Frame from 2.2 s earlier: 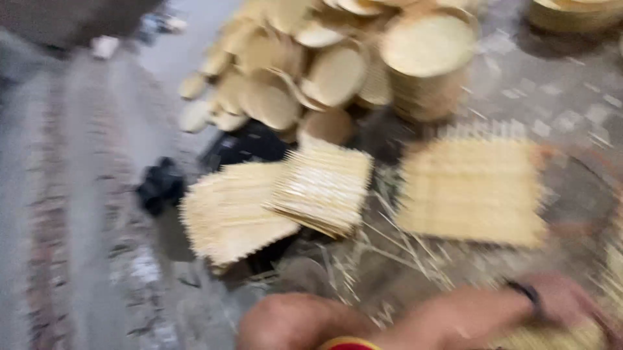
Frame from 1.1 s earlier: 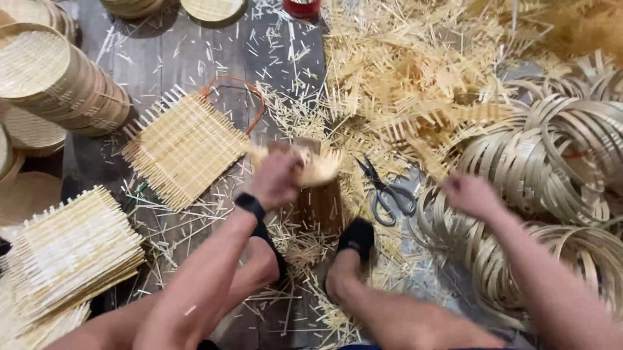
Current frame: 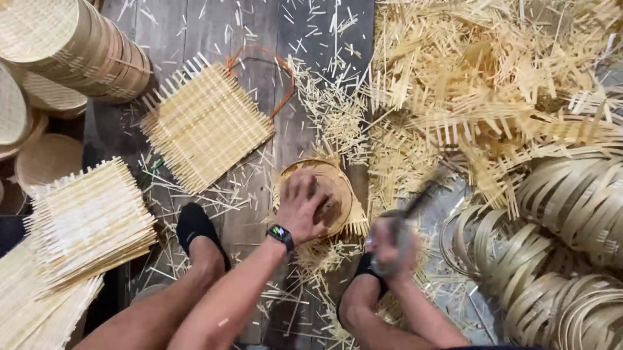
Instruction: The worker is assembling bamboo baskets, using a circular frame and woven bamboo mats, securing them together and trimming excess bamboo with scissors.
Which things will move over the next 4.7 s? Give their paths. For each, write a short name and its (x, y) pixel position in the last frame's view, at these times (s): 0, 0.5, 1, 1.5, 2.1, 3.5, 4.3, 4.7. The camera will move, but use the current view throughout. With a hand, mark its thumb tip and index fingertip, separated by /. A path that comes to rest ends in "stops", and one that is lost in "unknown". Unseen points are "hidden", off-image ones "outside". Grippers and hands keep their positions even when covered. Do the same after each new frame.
large metal scissors: (407, 216) (371, 210) (382, 222) (378, 209) (379, 198) (387, 190) (371, 205) (372, 202)
round wooden mold with block handle: (317, 199) (319, 202) (321, 194) (328, 201) (325, 201) (322, 199) (324, 197) (329, 205)
fringed woven bamboo offcut: hidden hidden hidden hidden hidden (323, 163) (327, 162) (379, 181)
left hand: (324, 227)/(324, 184) (311, 223)/(323, 177) (340, 211)/(317, 166) (336, 221)/(336, 177) (327, 223)/(339, 176) (332, 219)/(307, 169) (336, 212)/(304, 166) (334, 225)/(321, 172)
right hand: (385, 225)/(377, 229) (352, 216)/(362, 223) (378, 231)/(402, 224) (380, 213)/(399, 204) (392, 208)/(400, 203) (393, 202)/(406, 201) (377, 219)/(389, 220) (375, 210)/(394, 204)

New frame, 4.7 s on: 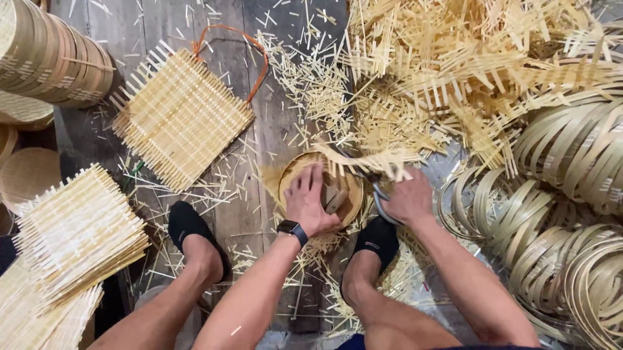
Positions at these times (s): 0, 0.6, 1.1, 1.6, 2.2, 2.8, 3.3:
large metal scissors: (373, 182) (378, 186) (358, 178) (366, 180) (364, 189) (374, 175) (429, 196)
round woven bamboo tray: (320, 192) (315, 194) (310, 197) (308, 185) (311, 195) (304, 200) (312, 208)
round wooden mold with block handle: (326, 194) (320, 196) (314, 198) (312, 184) (316, 195) (309, 202) (310, 208)
fringed woven bamboo offcut: (375, 160) (385, 157) (377, 169) (373, 163) (359, 164) (363, 163) (521, 72)
left hand: (335, 214)/(312, 161) (324, 223)/(322, 167) (315, 227)/(324, 173) (323, 203)/(298, 164) (308, 214)/(315, 171) (297, 217)/(321, 182) (307, 169)/(296, 160)
right hand: (376, 191)/(396, 180) (383, 184)/(396, 185) (385, 191)/(386, 173) (387, 184)/(392, 165) (384, 184)/(387, 170) (386, 171)/(388, 166) (409, 206)/(416, 205)

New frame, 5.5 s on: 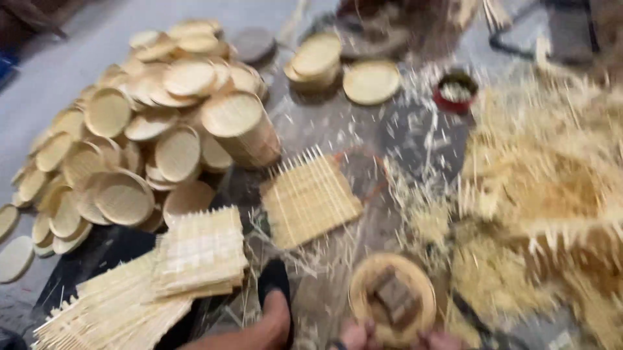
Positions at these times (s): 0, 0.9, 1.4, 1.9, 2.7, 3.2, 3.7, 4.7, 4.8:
round woven bamboo tray: (392, 297) (433, 275) (401, 219) (390, 111) stops
round wooden mold with block handle: (392, 297) (431, 295) (436, 311) (440, 327) (397, 291) hidden hidden hidden hidden
square woven bamboo mat: (310, 201) (310, 201) (310, 201) (310, 201) (308, 188) (398, 279) (396, 276) (412, 286) (412, 286)
left hand: (372, 309)/(374, 306) (405, 259)/(403, 261) (364, 214)/(363, 216) (418, 298)/(418, 314) (292, 213)/(294, 209) (361, 327)/(374, 312) (353, 268)/(349, 263) (347, 256)/(338, 244) (345, 250)/(331, 236)
right hand: (418, 327)/(419, 332) (426, 310)/(439, 306) unknown

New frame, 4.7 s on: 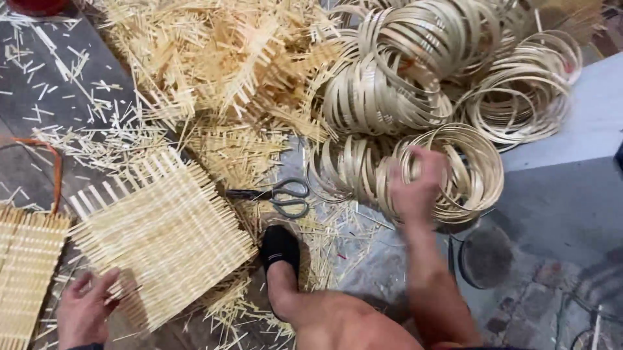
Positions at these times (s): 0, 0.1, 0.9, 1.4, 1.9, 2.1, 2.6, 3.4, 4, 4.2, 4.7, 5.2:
square woven bamboo mat: (163, 243) (163, 243) (163, 243) (163, 243) (163, 243) (163, 243) (163, 243) (163, 243) (163, 243) (163, 243) (163, 243) (174, 215)
thin bamboo hoop: hidden (455, 172) (232, 187) (174, 248) (248, 275) (212, 277) (189, 258) (186, 231) (189, 233) (192, 230) (189, 232) (193, 218)
left hand: (114, 275)/(95, 274) (105, 274)/(76, 278) (155, 230)/(172, 216) (112, 232)/(105, 236) (104, 216)/(154, 261) (111, 226)/(157, 246) (88, 246)/(105, 262) (141, 260)/(140, 260) (147, 259)/(138, 260) (149, 255)/(140, 256) (147, 257)/(134, 255) (150, 196)/(153, 193)
right hand: (393, 164)/(409, 150) (417, 181)/(436, 166) (294, 159)/(277, 164) (209, 241)/(197, 225) (160, 251)/(156, 248) (158, 241)/(155, 226) (209, 176)/(207, 197) (222, 203)/(219, 191) (222, 202)/(225, 193) (225, 201)/(228, 192) (214, 211)/(217, 195) (192, 275)/(172, 246)

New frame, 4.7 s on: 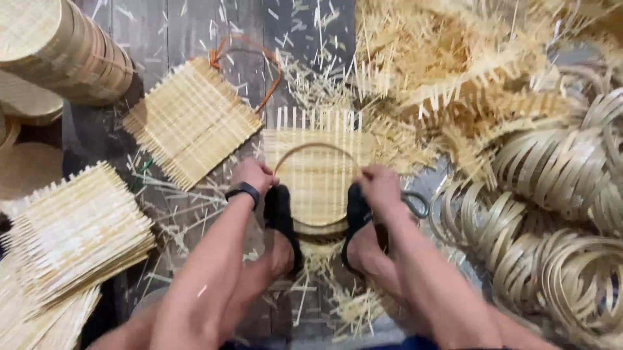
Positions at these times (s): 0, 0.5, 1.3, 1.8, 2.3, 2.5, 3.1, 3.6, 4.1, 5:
square woven bamboo mat: (317, 173) (334, 168) (318, 185) (316, 182) (313, 189) (315, 176) (312, 180) (315, 166) (313, 184) (326, 184)
thin bamboo hoop: (317, 185) (331, 176) (318, 193) (317, 190) (313, 196) (315, 183) (311, 186) (314, 170) (313, 189) (326, 178)
left hand: (275, 181)/(268, 173) (315, 138)/(316, 137) (310, 140)/(311, 143) (322, 138)/(320, 144) (322, 144)/(324, 144) (321, 143)/(328, 143) (332, 138)/(322, 142) (331, 139)/(320, 144) (285, 146)/(284, 156) (316, 203)/(316, 201)
right hand: (349, 182)/(359, 170) (300, 219)/(303, 186) (332, 151)/(342, 142) (336, 150)/(341, 154) (339, 163)/(347, 159) (342, 153)/(344, 155) (341, 158)/(350, 160) (349, 137)/(344, 156) (296, 137)/(307, 148) (431, 240)/(439, 230)

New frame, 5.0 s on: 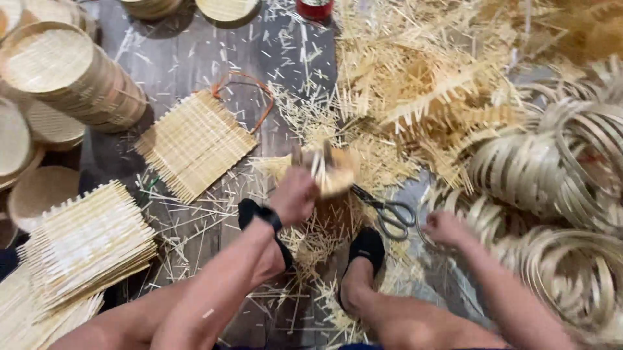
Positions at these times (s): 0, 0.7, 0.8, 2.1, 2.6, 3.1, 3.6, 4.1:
large metal scissors: (386, 211) (388, 219) (389, 212) (375, 194) (376, 200) (363, 204) (364, 191) (358, 183)
round wooden mold with block handle: (316, 163) (303, 190) (298, 180) (308, 196) (307, 193) (312, 188) (316, 188) (320, 195)
square woven bamboo mat: (316, 172) (299, 189) (294, 179) (306, 197) (304, 195) (309, 192) (312, 193) (316, 197)
thin bamboo hoop: (319, 172) (299, 189) (294, 179) (304, 196) (302, 192) (308, 190) (310, 191) (316, 195)
left hand: (311, 194)/(311, 193) (319, 200)/(280, 165) (315, 198)/(279, 162) (305, 211)/(311, 177) (302, 206)/(308, 169) (317, 201)/(303, 166) (313, 207)/(305, 170) (311, 210)/(319, 169)
right hand: (421, 230)/(429, 221) (402, 237)/(401, 228) (392, 242)/(393, 232) (370, 211)/(382, 205) (363, 215)/(374, 222) (368, 213)/(381, 207) (371, 203)/(379, 193) (366, 196)/(378, 181)

